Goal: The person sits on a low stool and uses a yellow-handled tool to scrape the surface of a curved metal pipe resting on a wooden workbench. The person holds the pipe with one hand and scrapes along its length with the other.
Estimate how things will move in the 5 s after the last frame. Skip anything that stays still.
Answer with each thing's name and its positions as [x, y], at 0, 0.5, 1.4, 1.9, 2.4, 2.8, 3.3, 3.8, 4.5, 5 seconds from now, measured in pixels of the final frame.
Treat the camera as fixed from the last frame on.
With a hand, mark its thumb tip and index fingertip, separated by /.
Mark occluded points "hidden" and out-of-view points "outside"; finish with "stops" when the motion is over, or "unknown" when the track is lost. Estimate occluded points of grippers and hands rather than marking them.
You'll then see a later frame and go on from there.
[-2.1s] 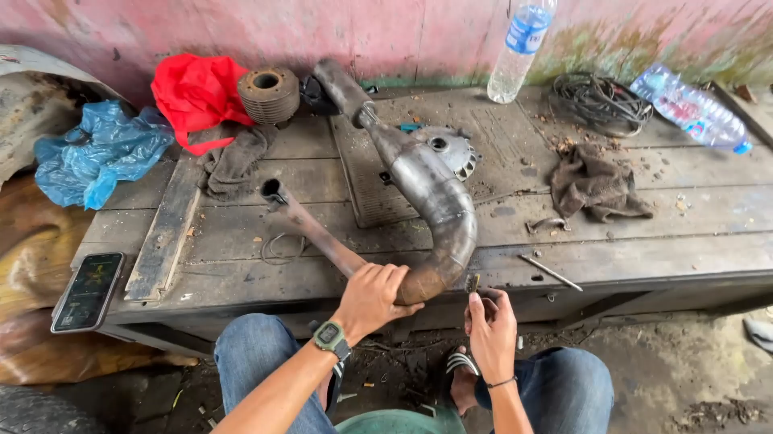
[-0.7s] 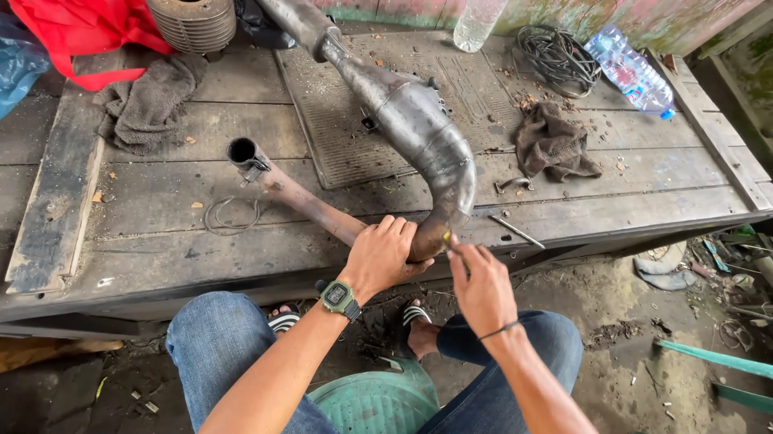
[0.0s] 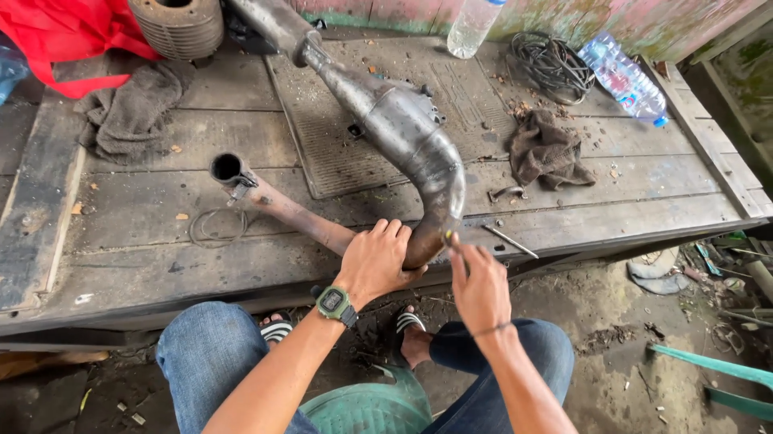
yellow-handled scraping tool: [453, 242] [449, 243] [426, 239] [432, 221] [452, 234] [453, 236] [453, 235] [441, 236] [420, 246] [431, 250]
right hand: [452, 254]/[448, 250] [449, 258]/[445, 254] [432, 257]/[423, 252] [452, 241]/[450, 249] [452, 247]/[448, 241] [451, 253]/[450, 253] [455, 251]/[452, 252] [445, 257]/[441, 256] [435, 266]/[430, 262] [435, 265]/[431, 261]

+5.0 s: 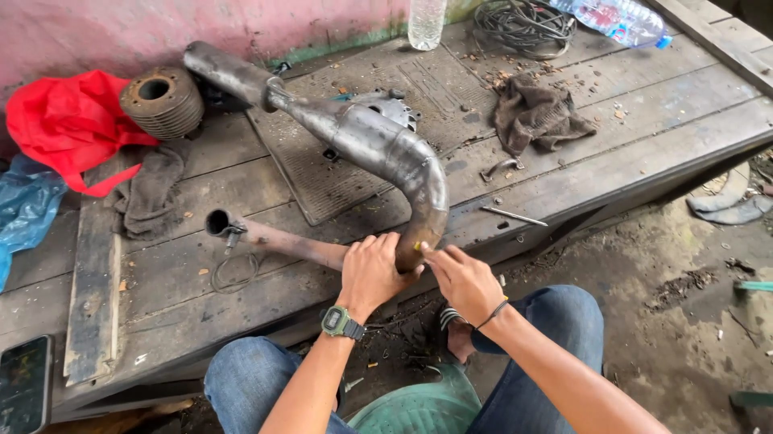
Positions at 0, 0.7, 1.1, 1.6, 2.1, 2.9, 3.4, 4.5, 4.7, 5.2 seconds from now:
yellow-handled scraping tool: [422, 248] [435, 218] [432, 241] [427, 249] [439, 266] [445, 242] [442, 255] [449, 243] [445, 246] [432, 268]
left hand: [415, 274]/[396, 244] [416, 274]/[396, 243] [416, 274]/[397, 243] [415, 275]/[396, 241] [415, 275]/[395, 243] [417, 260]/[391, 242] stops
right hand: [429, 261]/[425, 259] [437, 231]/[433, 229] [432, 259]/[429, 257] [431, 263]/[424, 257] [430, 265]/[432, 256] [440, 244]/[441, 238] [432, 259]/[431, 255] [444, 244]/[446, 239] [439, 249]/[439, 246] [426, 269]/[428, 265]

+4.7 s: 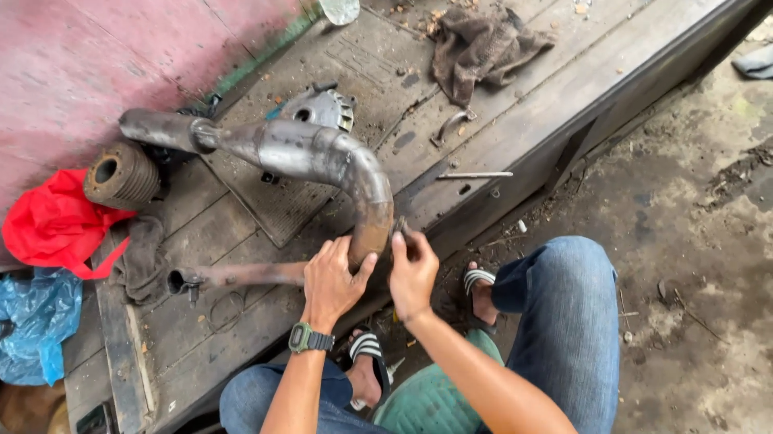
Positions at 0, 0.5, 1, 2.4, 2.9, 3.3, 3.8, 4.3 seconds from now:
yellow-handled scraping tool: [403, 230] [395, 258] [405, 230] [403, 220] [396, 224] [403, 199] [389, 210] [395, 215]
right hand: [398, 235]/[398, 232] [388, 261]/[389, 255] [400, 235]/[400, 229] [398, 229]/[398, 219] [393, 233]/[393, 223] [400, 207]/[397, 200] [397, 228]/[408, 238] [406, 227]/[408, 226]

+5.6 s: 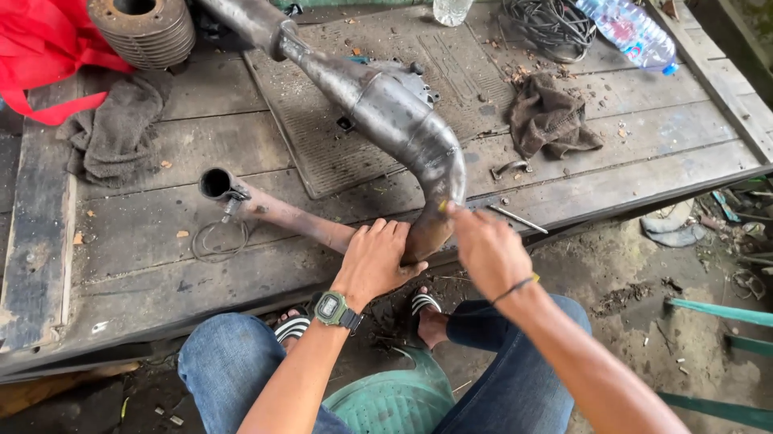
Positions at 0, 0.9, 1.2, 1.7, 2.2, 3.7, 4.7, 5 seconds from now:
yellow-handled scraping tool: [447, 209] [452, 236] [461, 223] [446, 225] [452, 234] [435, 266] [444, 230] [427, 244]
left hand: [417, 267]/[403, 233] [429, 267]/[401, 236] [425, 266]/[401, 233] [421, 267]/[401, 233] [420, 268]/[403, 231] [413, 270]/[404, 227] [396, 278]/[369, 237] [393, 279]/[368, 238]
right hand: [458, 230]/[452, 229] [454, 251]/[449, 242] [461, 236]/[458, 232] [445, 237]/[439, 233] [452, 244]/[453, 235] [431, 271]/[430, 269] [446, 255]/[443, 249] [435, 265]/[434, 264]

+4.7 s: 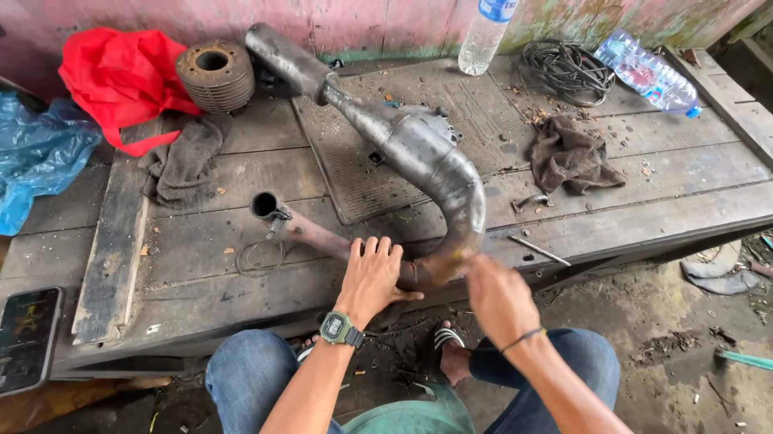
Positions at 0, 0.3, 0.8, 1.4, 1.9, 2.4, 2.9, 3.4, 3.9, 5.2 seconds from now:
yellow-handled scraping tool: [464, 256] [447, 268] [429, 257] [420, 262] [422, 265] [443, 275] [475, 241] [469, 242] [468, 244] [484, 265]
left hand: [417, 300]/[393, 259] [414, 301]/[392, 260] [414, 298]/[390, 260] [414, 298]/[390, 261] [415, 300]/[394, 263] [428, 301]/[409, 260] [428, 297]/[408, 265] [430, 299]/[408, 265] [428, 297]/[409, 264] [438, 294]/[406, 267]
right hand: [466, 279]/[463, 274] [455, 288]/[454, 288] [438, 271]/[446, 278] [424, 270]/[432, 267] [437, 273]/[435, 279] [445, 290]/[440, 277] [471, 256]/[467, 251] [468, 259]/[468, 254] [471, 261]/[473, 267] [479, 264]/[476, 258]

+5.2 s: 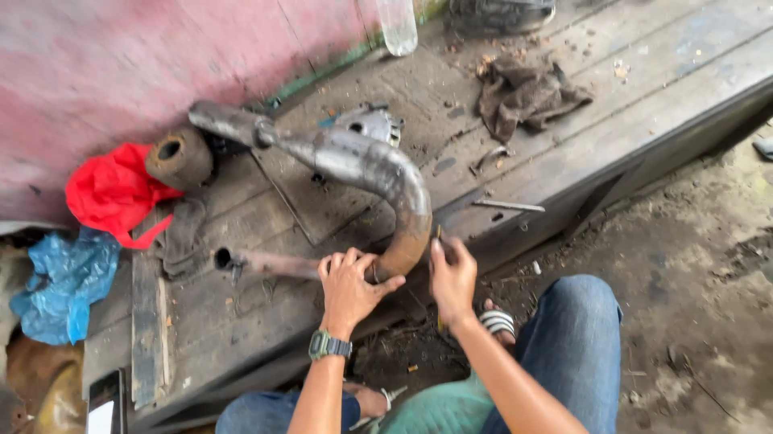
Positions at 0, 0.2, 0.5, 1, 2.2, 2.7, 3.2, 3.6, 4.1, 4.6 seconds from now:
yellow-handled scraping tool: [442, 240] [445, 224] [442, 235] [434, 258] [430, 261] [422, 271] [428, 257] [415, 259] [406, 263] [408, 243]
right hand: [436, 241]/[434, 236] [441, 222]/[438, 218] [437, 237]/[437, 232] [428, 258]/[423, 260] [424, 261]/[425, 261] [420, 273]/[420, 273] [422, 259]/[422, 264] [407, 269]/[408, 264] [408, 276]/[408, 278] [408, 261]/[411, 260]

